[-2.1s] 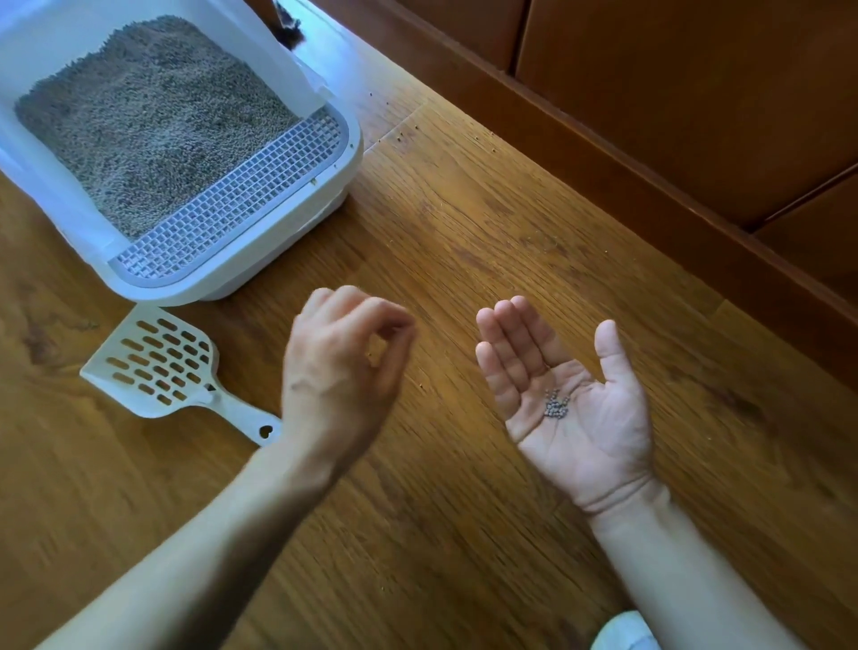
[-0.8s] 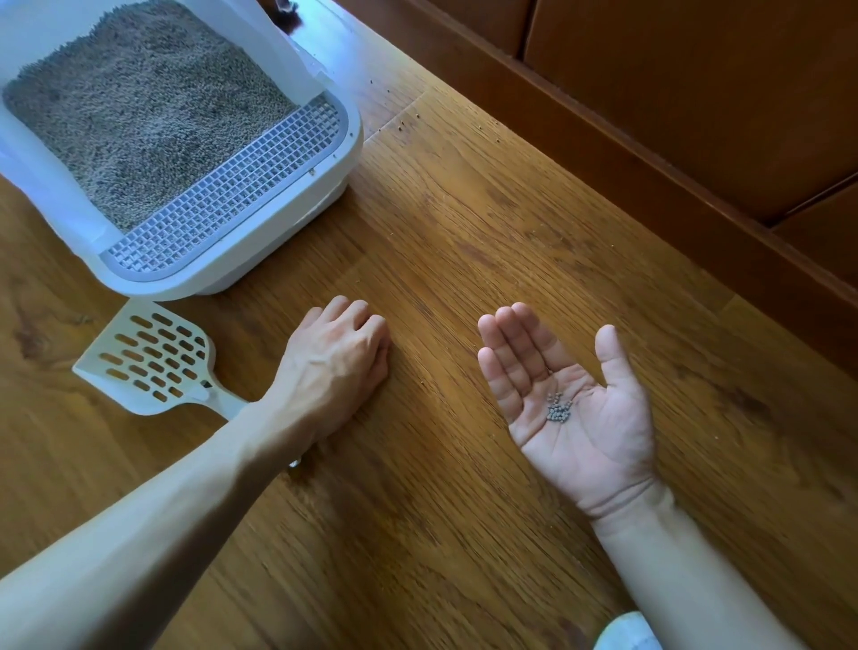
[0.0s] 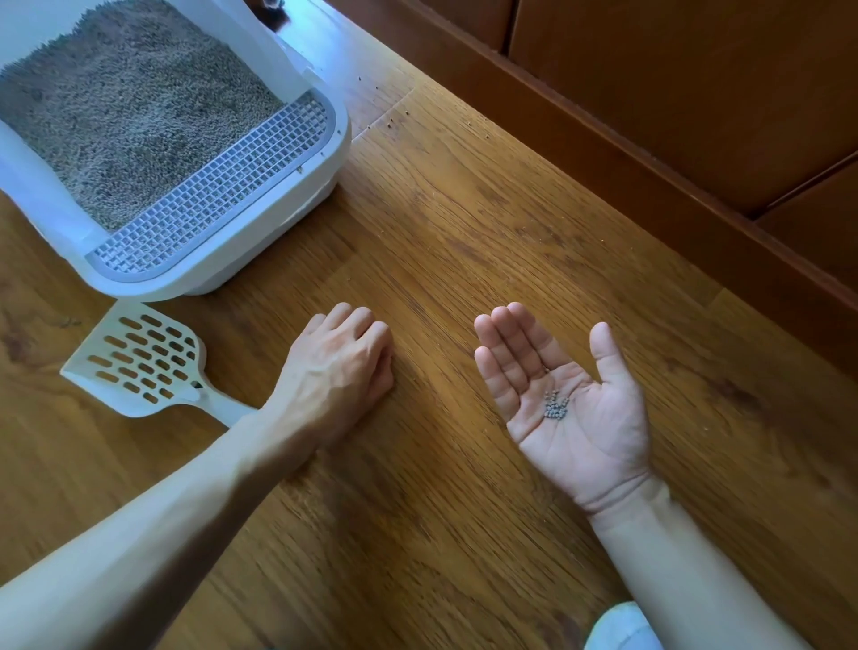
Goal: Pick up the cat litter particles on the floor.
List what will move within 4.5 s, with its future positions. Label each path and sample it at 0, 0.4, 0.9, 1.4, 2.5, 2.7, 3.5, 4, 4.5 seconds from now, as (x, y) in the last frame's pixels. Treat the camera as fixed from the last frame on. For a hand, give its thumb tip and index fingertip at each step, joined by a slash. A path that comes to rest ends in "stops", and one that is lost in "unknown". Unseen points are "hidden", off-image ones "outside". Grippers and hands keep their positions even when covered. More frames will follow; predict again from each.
left hand: (384, 348)/(374, 351) (391, 352)/(383, 353) (414, 372)/(406, 367) (416, 381)/(413, 381) unknown

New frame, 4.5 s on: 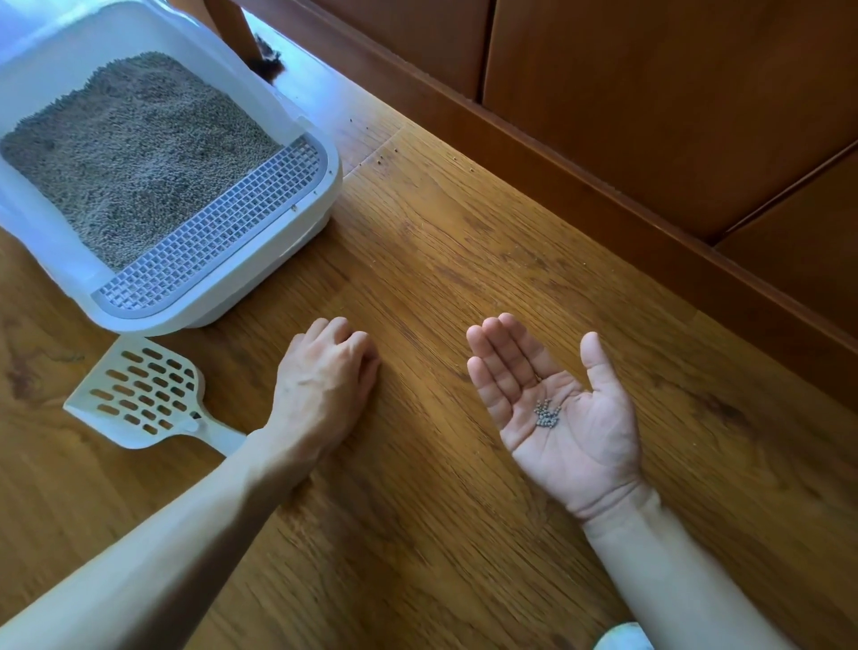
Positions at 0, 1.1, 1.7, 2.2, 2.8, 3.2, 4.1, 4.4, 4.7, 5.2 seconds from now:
left hand: (373, 358)/(366, 359) (528, 373)/(517, 384) (525, 382)/(501, 401) (536, 392)/(521, 391) (491, 319)/(480, 300) (419, 98)/(375, 118) unknown
right hand: (577, 330)/(489, 331) (562, 325)/(480, 327) (568, 320)/(477, 322) (567, 322)/(469, 320) (548, 297)/(561, 352) (510, 27)/(613, 156) unknown

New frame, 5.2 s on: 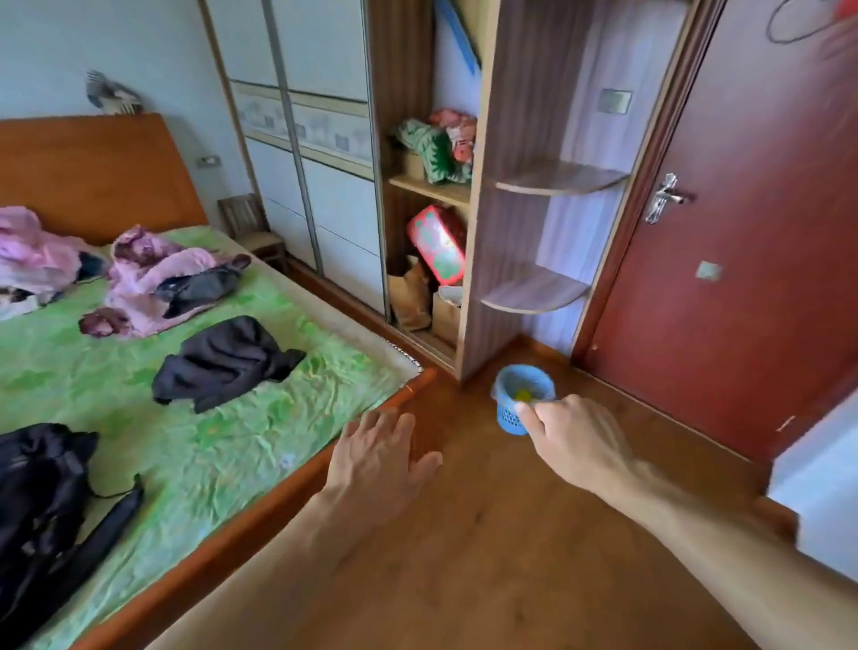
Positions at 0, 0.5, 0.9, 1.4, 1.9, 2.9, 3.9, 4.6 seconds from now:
left hand: (443, 449)/(413, 428) (576, 391)/(554, 376) (574, 316)/(554, 316) (551, 284)/(532, 290) (535, 274)/(519, 284) (512, 362)/(504, 368) (509, 372)/(501, 379) (514, 369)/(506, 376)
right hand: (519, 402)/(549, 433) (661, 362)/(682, 399) (616, 304)/(634, 326) (581, 277)/(596, 289) (557, 261)/(570, 269) (525, 361)/(536, 365) (514, 380)/(509, 380) (525, 380)/(510, 376)

